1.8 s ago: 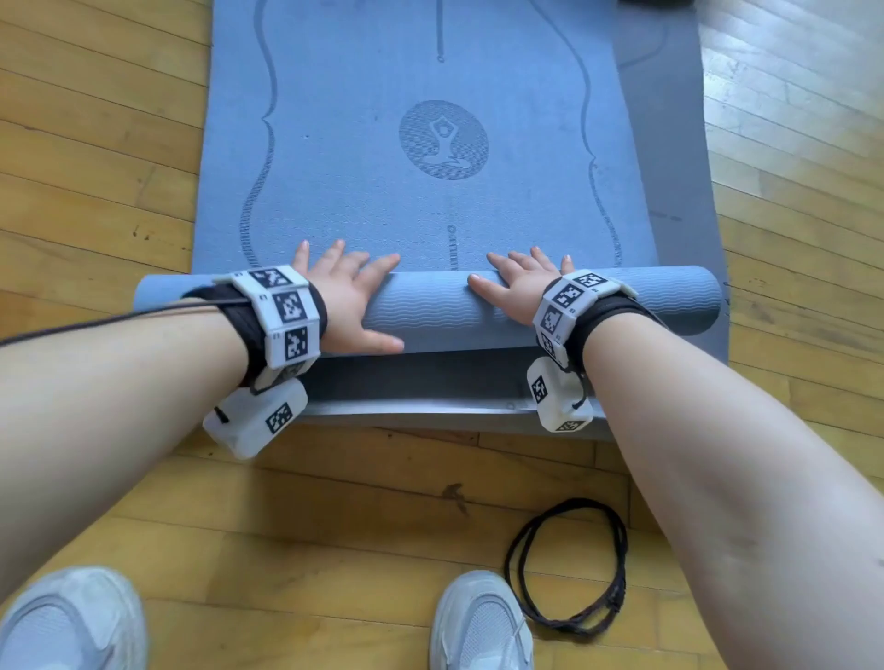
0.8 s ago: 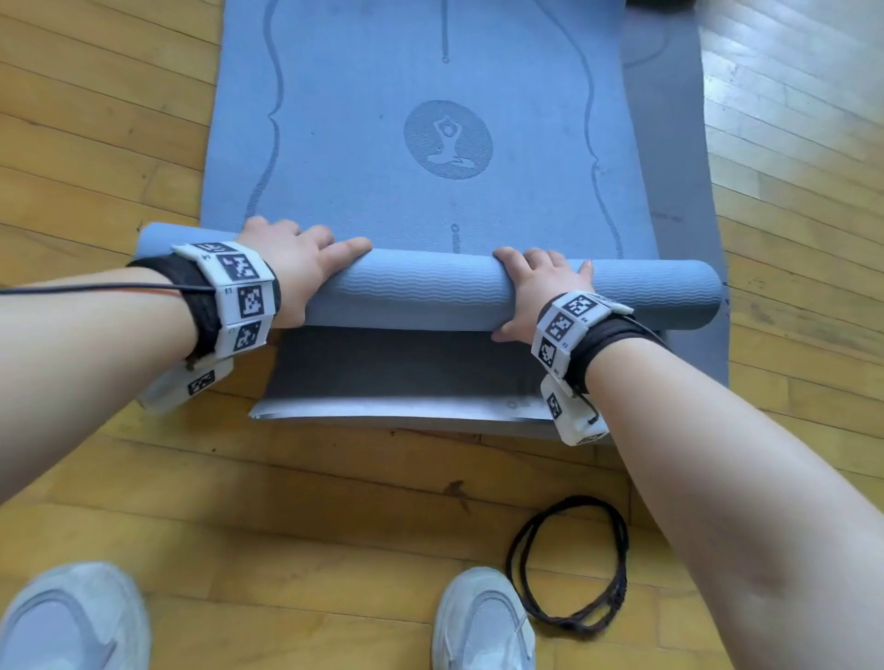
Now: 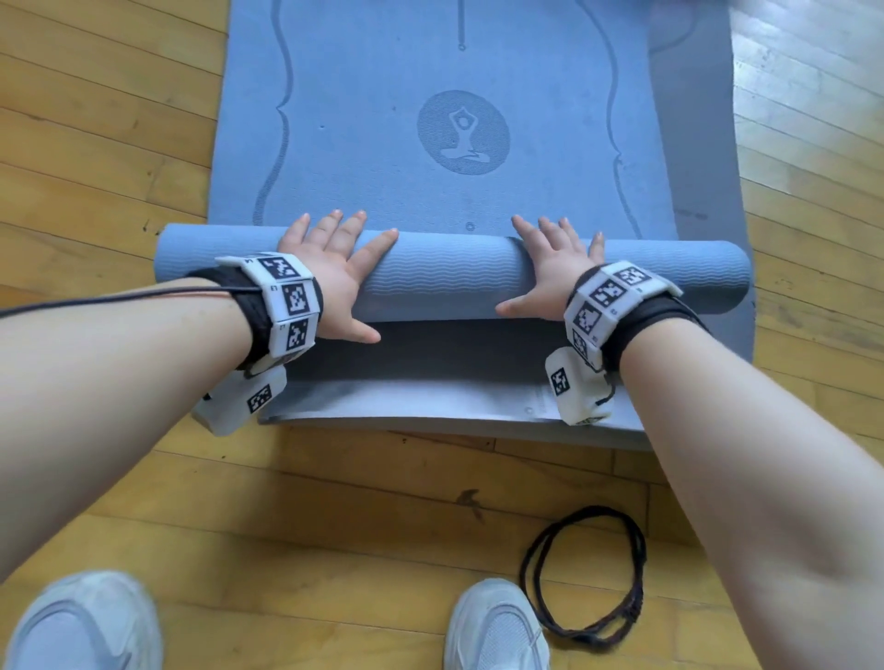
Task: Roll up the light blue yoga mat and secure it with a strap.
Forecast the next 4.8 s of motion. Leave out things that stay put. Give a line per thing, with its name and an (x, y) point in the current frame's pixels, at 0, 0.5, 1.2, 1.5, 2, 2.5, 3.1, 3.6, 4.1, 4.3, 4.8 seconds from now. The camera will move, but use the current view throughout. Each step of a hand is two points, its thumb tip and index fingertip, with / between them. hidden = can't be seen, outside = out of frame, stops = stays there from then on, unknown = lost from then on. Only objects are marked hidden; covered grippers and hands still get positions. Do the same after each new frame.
light blue yoga mat: (450, 182) (451, 171) (451, 164) (452, 158) (449, 171) (454, 206) (451, 199) (450, 191) (446, 188) stops
left hand: (381, 335)/(393, 227) (368, 306)/(367, 207) (362, 287)/(354, 186) (344, 298)/(353, 181) (313, 279)/(361, 209) (314, 355)/(364, 263) (382, 316)/(375, 240) (377, 303)/(369, 229) (341, 350)/(368, 228) (328, 329)/(373, 227) (370, 308)/(396, 210)
right hand: (499, 310)/(518, 215) (485, 282)/(516, 211) (486, 244)/(522, 191) (481, 279)/(515, 186) (518, 302)/(520, 229) (520, 359)/(513, 284) (504, 310)/(518, 241) (492, 273)/(518, 228) (494, 262)/(524, 225) (496, 258)/(523, 226) (493, 234)/(523, 214)

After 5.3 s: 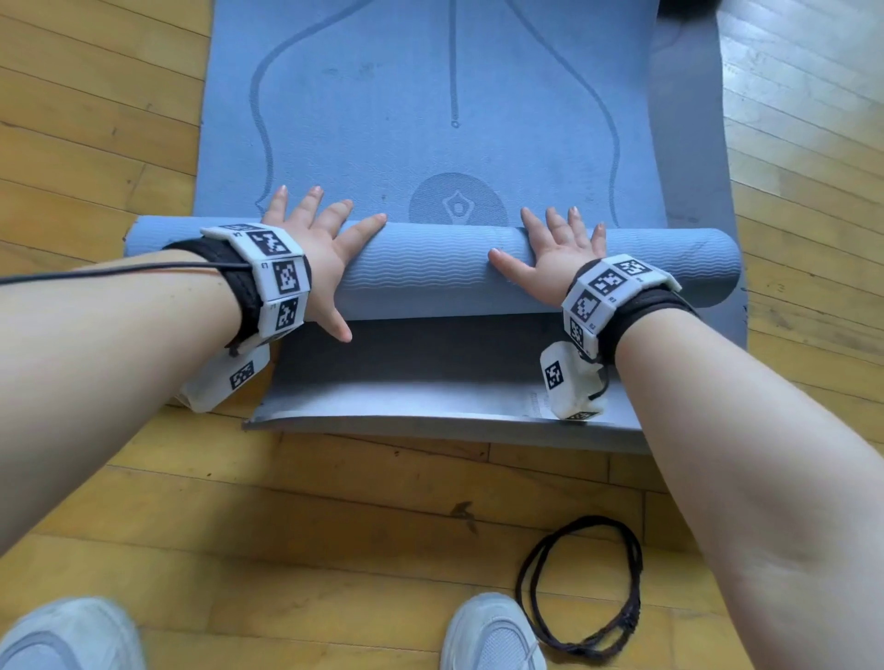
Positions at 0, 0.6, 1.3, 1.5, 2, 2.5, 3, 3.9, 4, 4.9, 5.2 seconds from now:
light blue yoga mat: (434, 185) (432, 177) (431, 172) (432, 164) (432, 159) (437, 223) (440, 259) (436, 213) (433, 210) stops
left hand: (350, 339)/(379, 211) (364, 319)/(370, 198) (347, 314)/(349, 191) (337, 312)/(350, 182) (315, 280)/(354, 174) (297, 389)/(350, 284) (294, 433)/(339, 317) (302, 337)/(332, 280) (332, 341)/(329, 282) (356, 296)/(334, 240) (362, 303)/(345, 225)
right hand: (491, 256)/(525, 214) (489, 228)/(527, 197) (493, 218)/(526, 188) (485, 231)/(522, 181) (518, 274)/(514, 189) (533, 379)/(519, 305) (529, 417)/(500, 319) (502, 335)/(518, 301) (497, 341)/(518, 290) (478, 263)/(481, 256) (479, 251)/(476, 247)

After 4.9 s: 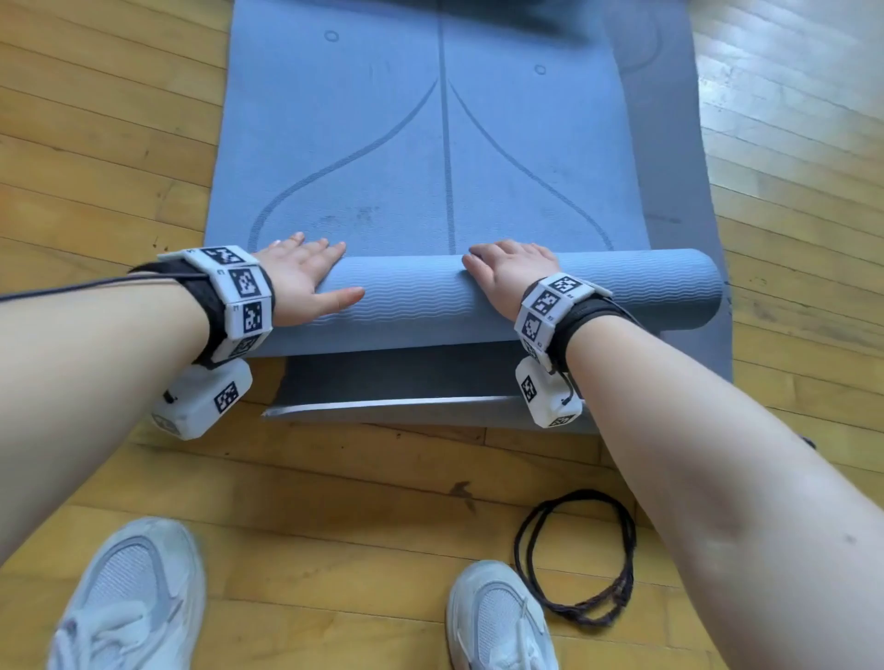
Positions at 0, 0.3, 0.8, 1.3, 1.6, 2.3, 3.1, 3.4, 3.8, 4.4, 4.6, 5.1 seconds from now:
light blue yoga mat: (431, 204) (427, 206) (423, 190) (425, 186) (426, 182) (426, 187) (427, 176) (426, 174) (430, 209) (428, 202) (427, 198) (426, 186)
left hand: (359, 287)/(339, 241) (364, 294)/(349, 227) (375, 304)/(357, 219) (305, 309)/(343, 222) (303, 279)/(349, 200) (335, 291)/(355, 200) (344, 304)/(356, 193) (347, 285)/(362, 200) (348, 352)/(368, 267) (350, 308)/(378, 229) (351, 299)/(373, 224) (377, 269)/(367, 206)
right hand: (469, 258)/(473, 254) (470, 248)/(468, 247) (475, 251)/(493, 211) (480, 320)/(486, 226) (499, 309)/(498, 221) (494, 290)/(487, 210) (481, 304)/(481, 202) (501, 285)/(484, 206) (517, 338)/(492, 263) (495, 302)/(485, 225) (469, 262)/(481, 223) (474, 248)/(497, 208)

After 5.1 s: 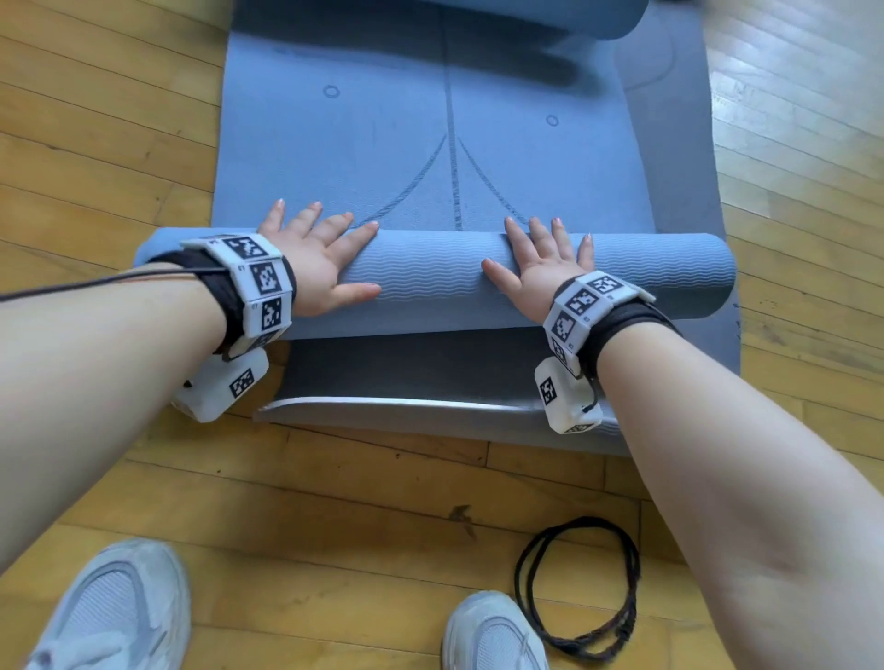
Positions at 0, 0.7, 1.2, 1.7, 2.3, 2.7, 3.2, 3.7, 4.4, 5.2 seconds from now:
light blue yoga mat: (435, 199) (433, 186) (434, 181) (432, 169) (426, 207) (424, 200) (423, 190) (420, 181) (421, 161) (418, 184)
left hand: (382, 284)/(373, 218) (408, 271)/(388, 203) (391, 303)/(386, 195) (371, 281)/(388, 180) (354, 356)/(376, 263) (373, 318)/(379, 223) (394, 269)/(374, 186) (392, 272)/(370, 190) (363, 291)/(357, 168) (329, 326)/(360, 214)
right hand: (483, 264)/(508, 223) (474, 266)/(509, 213) (473, 241)/(506, 193) (492, 295)/(498, 182) (488, 333)/(484, 247) (458, 256)/(476, 222) (468, 261)/(486, 208) (470, 242)/(495, 190) (465, 243)/(496, 165) (519, 303)/(494, 225)

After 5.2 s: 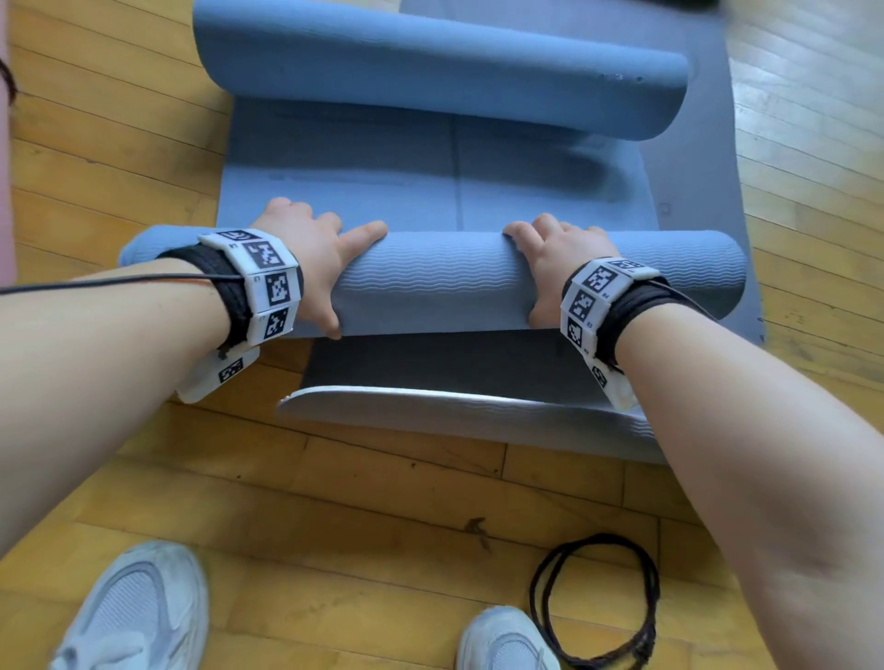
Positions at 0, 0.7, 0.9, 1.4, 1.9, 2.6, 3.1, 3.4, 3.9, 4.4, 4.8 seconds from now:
light blue yoga mat: (439, 196) (440, 233) (439, 230) (435, 221) (431, 208) (430, 192) (431, 188) (432, 225) (434, 283) (433, 270) (434, 258)
left hand: (349, 335)/(381, 226) (336, 350)/(396, 258) (328, 336)/(392, 247) (369, 293)/(360, 222) (380, 259)/(358, 189) (384, 265)/(364, 161) (342, 284)/(373, 171) (341, 322)/(377, 207) (328, 375)/(366, 258) (368, 287)/(363, 231) (371, 259)/(365, 209)
right hand: (538, 315)/(513, 237) (528, 353)/(508, 232) (492, 320)/(508, 228) (476, 259)/(502, 214) (481, 259)/(506, 210) (487, 302)/(501, 184) (509, 286)/(498, 184) (517, 324)/(502, 231) (512, 373)/(498, 264) (482, 265)/(499, 240) (486, 245)/(500, 218)

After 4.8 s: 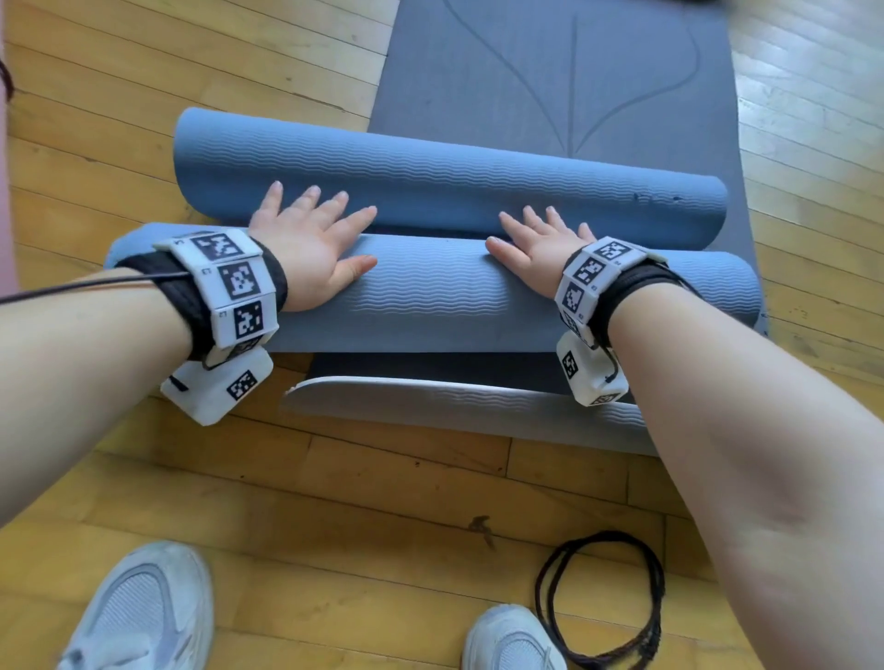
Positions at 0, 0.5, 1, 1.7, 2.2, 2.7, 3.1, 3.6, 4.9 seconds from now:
light blue yoga mat: (437, 256) (435, 236) (448, 223) (447, 208) (441, 195) (439, 210) (437, 264) (433, 245) (432, 218)
left hand: (373, 257)/(367, 207) (384, 220)/(361, 182) (388, 214)/(365, 181) (395, 231)/(367, 162) (391, 242)/(369, 132) (357, 283)/(385, 175) (349, 336)/(377, 228) (381, 235)/(361, 178) (392, 244)/(352, 128)
right hand: (489, 243)/(503, 215) (495, 231)/(509, 196) (492, 202)/(510, 172) (495, 181)/(513, 157) (488, 189)/(506, 159) (519, 284)/(509, 189) (497, 295)/(507, 234) (492, 220)/(499, 196) (473, 212)/(495, 163)

